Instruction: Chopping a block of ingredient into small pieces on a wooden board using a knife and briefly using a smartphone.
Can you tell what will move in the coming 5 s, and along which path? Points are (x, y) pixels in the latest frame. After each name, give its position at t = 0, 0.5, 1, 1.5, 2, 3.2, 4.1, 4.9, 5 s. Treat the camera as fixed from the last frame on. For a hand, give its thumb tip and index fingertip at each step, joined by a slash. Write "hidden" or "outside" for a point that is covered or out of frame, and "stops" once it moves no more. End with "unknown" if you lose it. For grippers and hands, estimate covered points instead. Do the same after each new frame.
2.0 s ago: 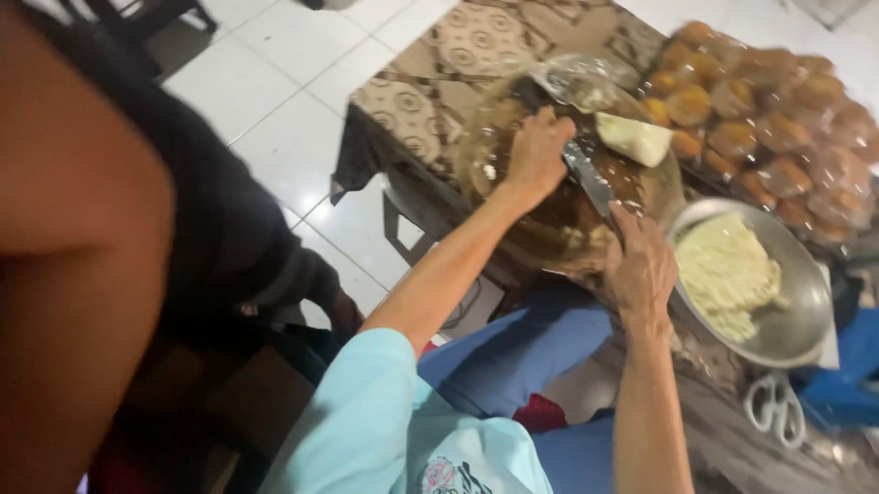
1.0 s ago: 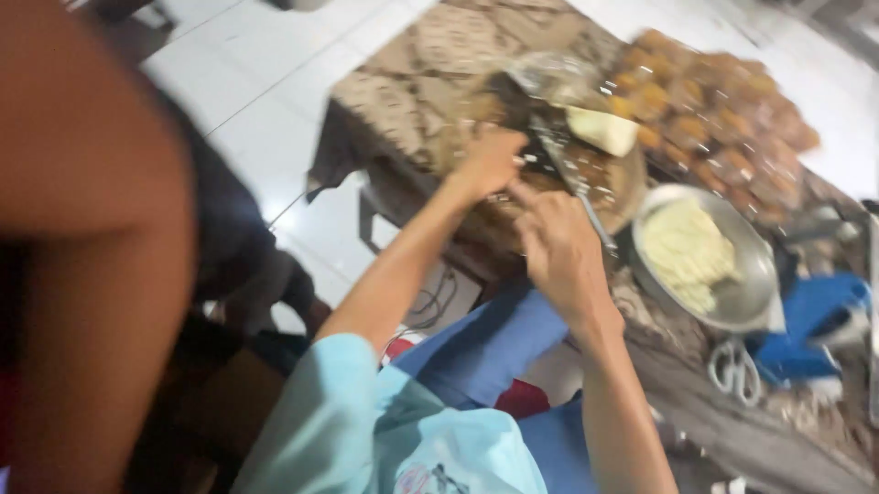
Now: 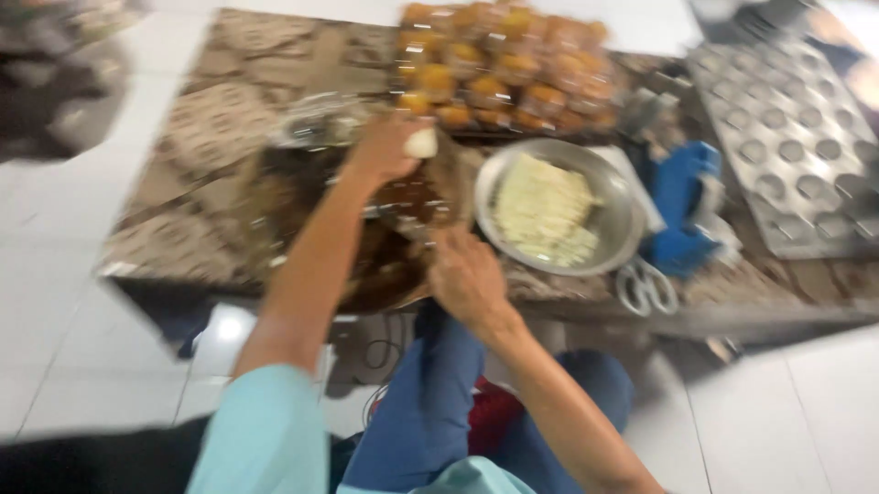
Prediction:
steel kitchen knife: (409, 229) (425, 225) (431, 226) (398, 203) (395, 211) (408, 228) (396, 220) stops
pale yellow block of ingredient: (416, 141) (405, 131) (338, 188) (357, 208) (359, 205) (368, 206) (367, 201) (369, 209) (370, 209)
left hand: (413, 157)/(429, 122) (406, 152)/(411, 115) (351, 188)/(349, 162) (364, 208)/(365, 184) (372, 216)/(365, 182) (360, 208)/(367, 186) (363, 204)/(365, 188) (349, 197)/(354, 204) (355, 201)/(357, 202)
right hand: (441, 262)/(438, 238) (457, 260)/(447, 235) (474, 262)/(458, 236) (432, 247)/(424, 207) (430, 256)/(413, 217) (428, 254)/(419, 224) (436, 263)/(409, 221) stops

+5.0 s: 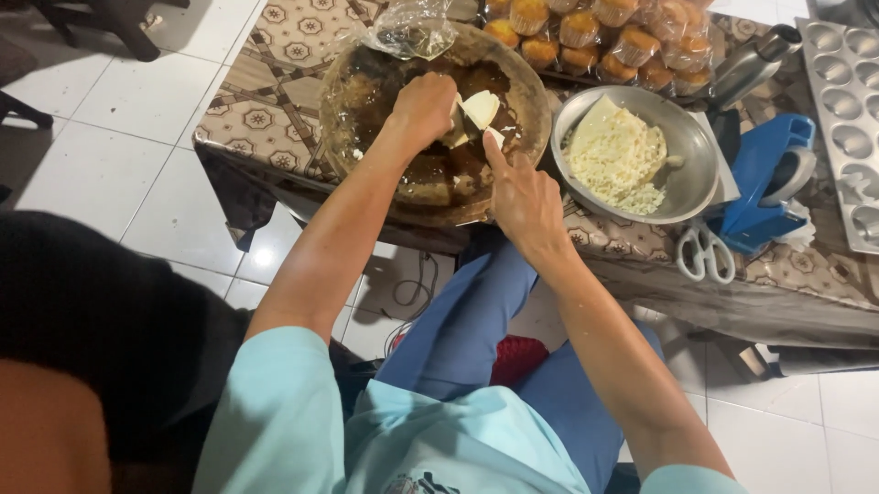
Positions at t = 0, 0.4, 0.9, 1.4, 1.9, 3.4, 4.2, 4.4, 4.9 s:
steel kitchen knife: (475, 133) (486, 145) (474, 132) (476, 152) (475, 135) (467, 155) (459, 150) (460, 154) (456, 140)
right hand: (511, 177)/(490, 132) (505, 169)/(498, 135) (507, 170)/(489, 126) (499, 178)/(489, 143) (508, 168)/(490, 126) (491, 183)/(480, 144) (483, 197)/(467, 154) (483, 183)/(470, 151) (487, 190)/(472, 145)

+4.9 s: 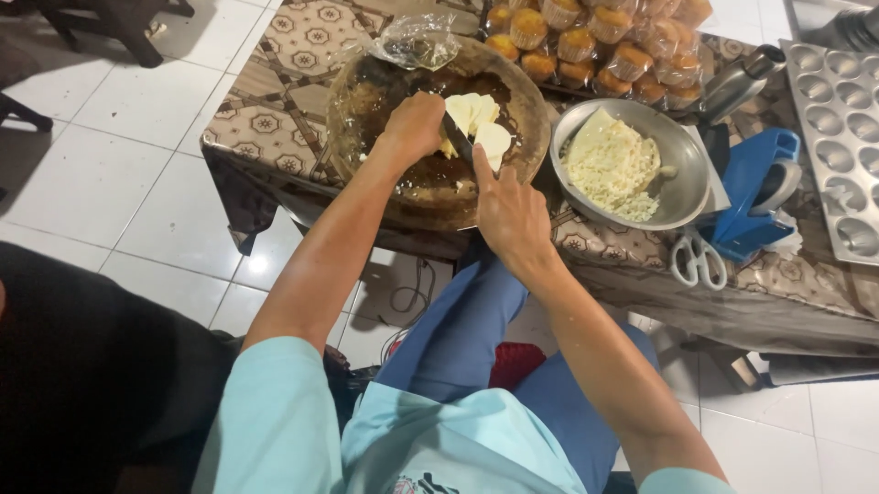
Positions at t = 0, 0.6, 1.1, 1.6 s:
pale yellow block of ingredient: (448, 134) (446, 138) (449, 125) (442, 112)
left hand: (430, 136)/(429, 132) (418, 137)/(426, 134) (428, 132)/(432, 130) (446, 141)/(448, 104)
right hand: (492, 196)/(477, 151) (496, 186)/(484, 139) (477, 201)/(469, 158) (462, 178)/(460, 132)

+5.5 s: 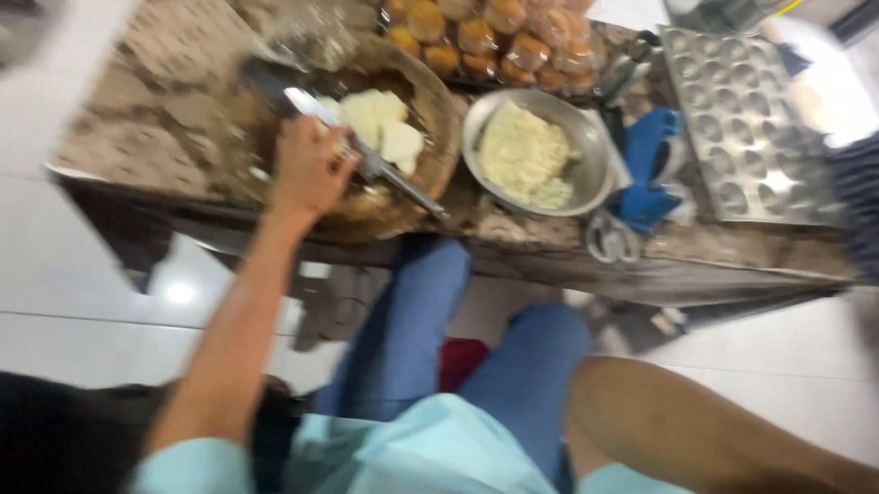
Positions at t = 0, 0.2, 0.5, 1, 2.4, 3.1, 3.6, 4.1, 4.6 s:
steel kitchen knife: (371, 161) (371, 161) (371, 161) (342, 151) (331, 165) (325, 153) (324, 145) (327, 160) (323, 172)
pale yellow block of ingredient: (327, 122) (323, 127) (303, 137) (302, 137) (311, 131) (312, 136) (312, 140) (302, 126) (305, 133)
left hand: (359, 154)/(350, 127) (350, 157)/(341, 129) (320, 163)/(307, 114) (312, 155)/(295, 116) (299, 150)/(297, 127) (298, 150)/(297, 137) (292, 148)/(293, 147) (295, 148)/(291, 154) (292, 153)/(284, 159)

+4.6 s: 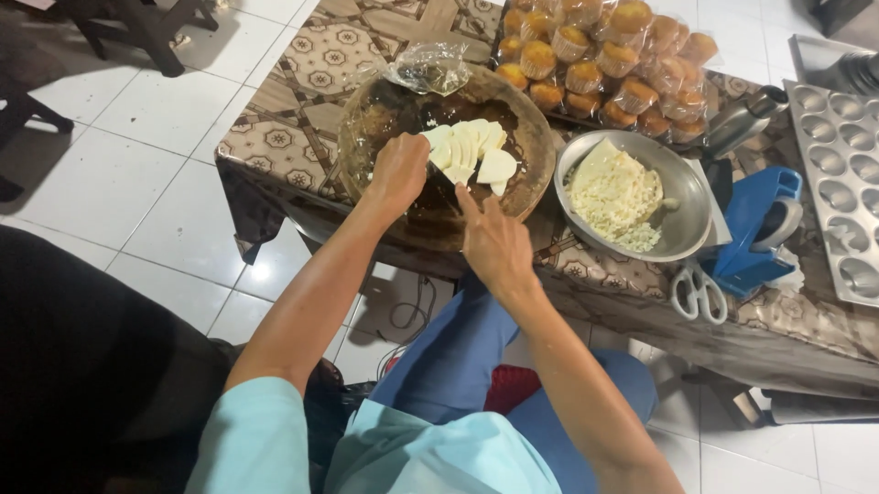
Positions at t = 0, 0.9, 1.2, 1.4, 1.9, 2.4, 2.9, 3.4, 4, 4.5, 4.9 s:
steel kitchen knife: (448, 188) (462, 179) (458, 177) (457, 182) (460, 186) (445, 196) (444, 187) (431, 189) (420, 190) (418, 174) (426, 187)
pale yellow block of ingredient: (433, 152) (442, 169) (440, 166) (440, 160) (441, 157) (435, 163) (458, 152) stops
left hand: (418, 168)/(411, 172) (424, 173)/(422, 174) (427, 178)/(424, 174) (426, 180)/(425, 173) (426, 183)/(426, 176) (415, 178)/(415, 175) (414, 172)/(409, 181) (411, 178)/(408, 187) (397, 182)/(401, 183) (389, 173)/(398, 171) (397, 181)/(405, 176)
right hand: (475, 224)/(461, 188) (480, 208)/(478, 176) (483, 218)/(473, 185) (481, 215)/(472, 184) (485, 220)/(472, 186) (469, 227)/(454, 194) (471, 223)/(457, 189) (469, 240)/(456, 196) (460, 238)/(452, 197) (450, 207)/(452, 195) (450, 246)/(454, 221)

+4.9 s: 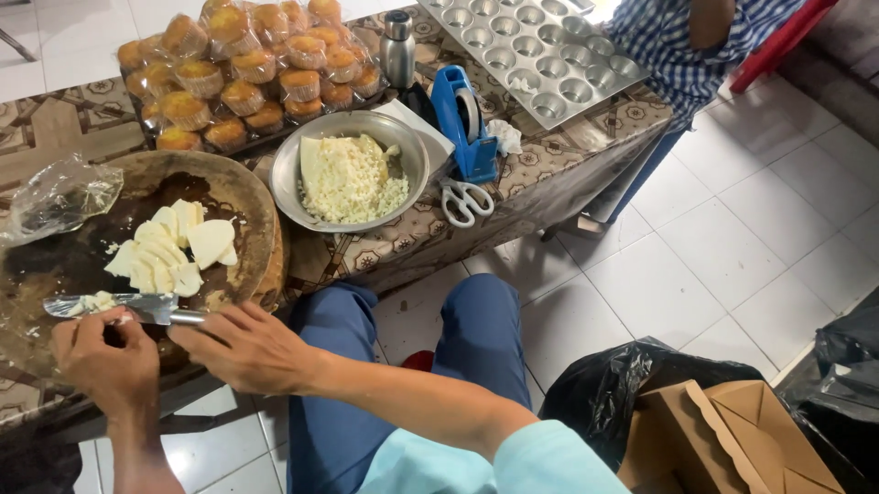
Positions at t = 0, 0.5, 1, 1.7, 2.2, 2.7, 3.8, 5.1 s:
steel kitchen knife: (151, 309) (159, 307) (159, 307) (159, 307) (138, 303) (141, 301) (135, 306) (168, 247)
left hand: (119, 325)/(124, 314) (120, 321)/(125, 311) (120, 317)/(123, 309) (123, 315)/(121, 315) (71, 328)/(62, 315) (136, 316)/(126, 307) (127, 315)/(126, 312) (155, 270)/(155, 259)
right hand: (203, 350)/(178, 330) (271, 407)/(280, 387) (273, 399)/(286, 382) (258, 326)/(245, 309) (193, 328)/(173, 307) (191, 319)/(165, 299) (187, 327)/(157, 309) (211, 275)/(183, 250)

